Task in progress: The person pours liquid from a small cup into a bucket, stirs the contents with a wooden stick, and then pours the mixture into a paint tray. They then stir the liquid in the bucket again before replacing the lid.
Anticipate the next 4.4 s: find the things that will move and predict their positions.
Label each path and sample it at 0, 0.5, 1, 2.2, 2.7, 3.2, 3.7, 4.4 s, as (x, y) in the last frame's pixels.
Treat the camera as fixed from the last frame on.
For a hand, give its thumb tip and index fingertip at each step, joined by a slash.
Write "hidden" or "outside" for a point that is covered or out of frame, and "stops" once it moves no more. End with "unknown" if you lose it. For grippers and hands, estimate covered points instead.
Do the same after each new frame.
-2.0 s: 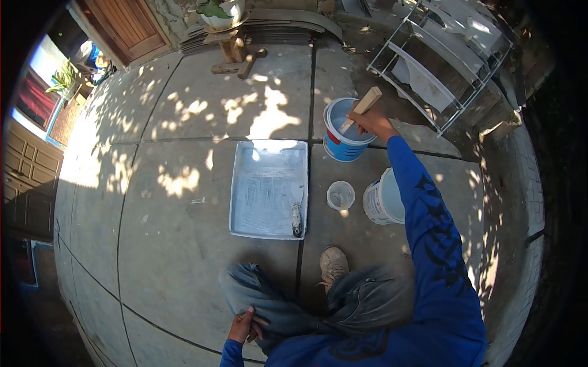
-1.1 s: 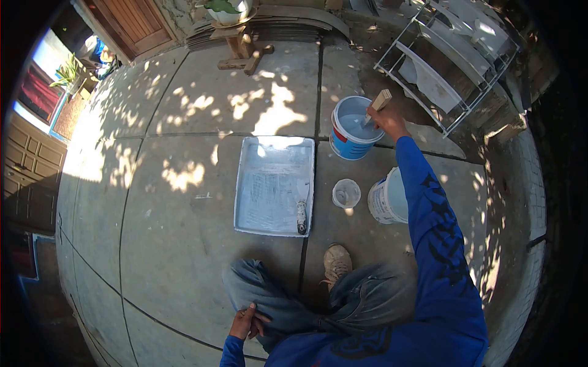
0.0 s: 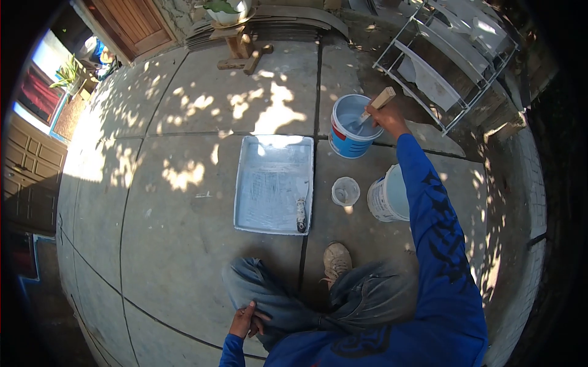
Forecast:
wooden stirring stick: (375, 106) (371, 108) (370, 110) (364, 101) (363, 104) (372, 107) (365, 100) (374, 103)
right hand: (366, 108)/(370, 109) (360, 113)/(366, 116) (359, 117)/(365, 118) (352, 104)/(358, 108) (356, 110)/(363, 112) (365, 110)/(374, 106) (354, 104)/(361, 108) (362, 104)/(368, 107)

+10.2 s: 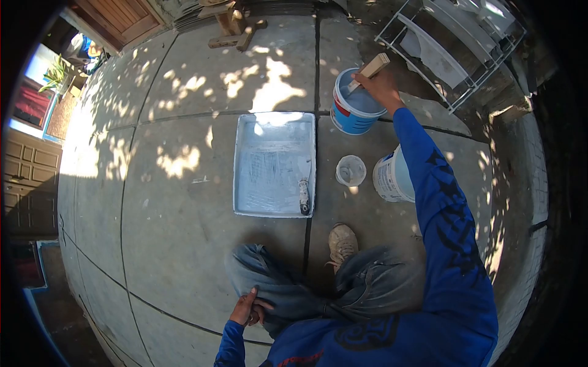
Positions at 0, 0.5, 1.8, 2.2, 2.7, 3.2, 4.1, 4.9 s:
wooden stirring stick: (367, 73) (383, 78) (385, 83) (383, 79) (381, 81) (380, 72) (379, 76) (382, 79)
right hand: (356, 76)/(365, 72) (370, 79)/(377, 77) (378, 84)/(385, 80) (370, 85)/(376, 83) (374, 84)/(379, 80) (372, 73)/(376, 74) (365, 77)/(374, 76) (372, 81)/(378, 82)

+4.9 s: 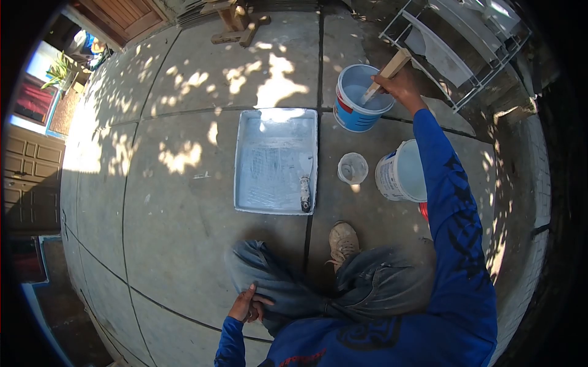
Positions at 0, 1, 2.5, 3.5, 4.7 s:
wooden stirring stick: (385, 76) (386, 81) (409, 84) (258, 191) (311, 77)
blue paint bucket with white rim: (363, 99) (363, 99) (369, 91) (277, 229) (320, 133)
left hand: (250, 282)/(270, 305) (330, 91)/(326, 104) (371, 44)/(378, 64) (278, 193)/(267, 187) (322, 94)/(309, 106)
right hand: (375, 78)/(381, 79) (381, 83)/(387, 85) (397, 85)/(404, 83) (349, 175)/(346, 166) (373, 136)/(360, 149)

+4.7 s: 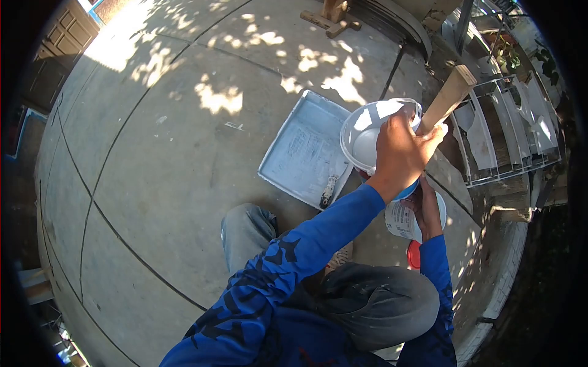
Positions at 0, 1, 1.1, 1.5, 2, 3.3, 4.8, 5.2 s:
wooden stirring stick: (438, 112) (413, 91) (413, 90) (411, 85) (406, 84) (407, 84) (411, 82) (419, 85)
blue paint bucket with white rim: (384, 149) (382, 133) (381, 132) (382, 129) (384, 129) (388, 132) stops
left hand: (442, 129)/(420, 129) (415, 100)/(400, 109) (416, 101)/(399, 110) (415, 95)/(398, 101) (411, 94)/(397, 99) (412, 94)/(400, 103) (415, 94)/(403, 103) (422, 96)/(410, 105)
right hand: (424, 173)/(406, 178) (419, 151)/(411, 162) (420, 151)/(412, 161) (422, 148)/(415, 158) (423, 146)/(419, 158) (427, 148)/(426, 159) (430, 151)/(430, 161) (430, 153)/(428, 162)

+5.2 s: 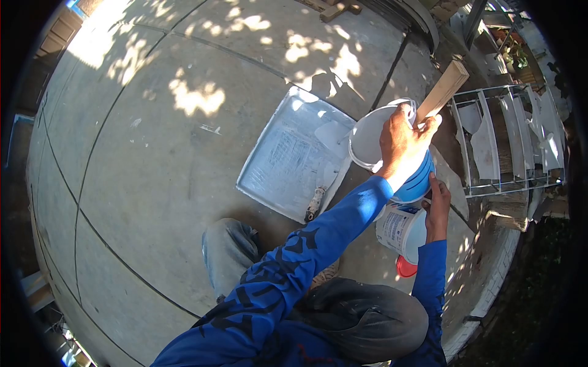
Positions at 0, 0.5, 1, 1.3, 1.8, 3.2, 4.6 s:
wooden stirring stick: (434, 102) (452, 117) (465, 113) (462, 114) (464, 132) (429, 96) (430, 106)
left hand: (437, 117)/(419, 125) (450, 130)/(426, 132) (463, 133)/(436, 136) (460, 138)/(433, 137) (460, 152)/(435, 152) (432, 116)/(408, 130) (431, 125)/(412, 132)
right hand: (433, 174)/(429, 182) (429, 175)/(421, 179) (418, 181)/(407, 182) (418, 181)/(408, 182) (419, 183)/(407, 182) (428, 175)/(426, 177) (427, 175)/(424, 176)

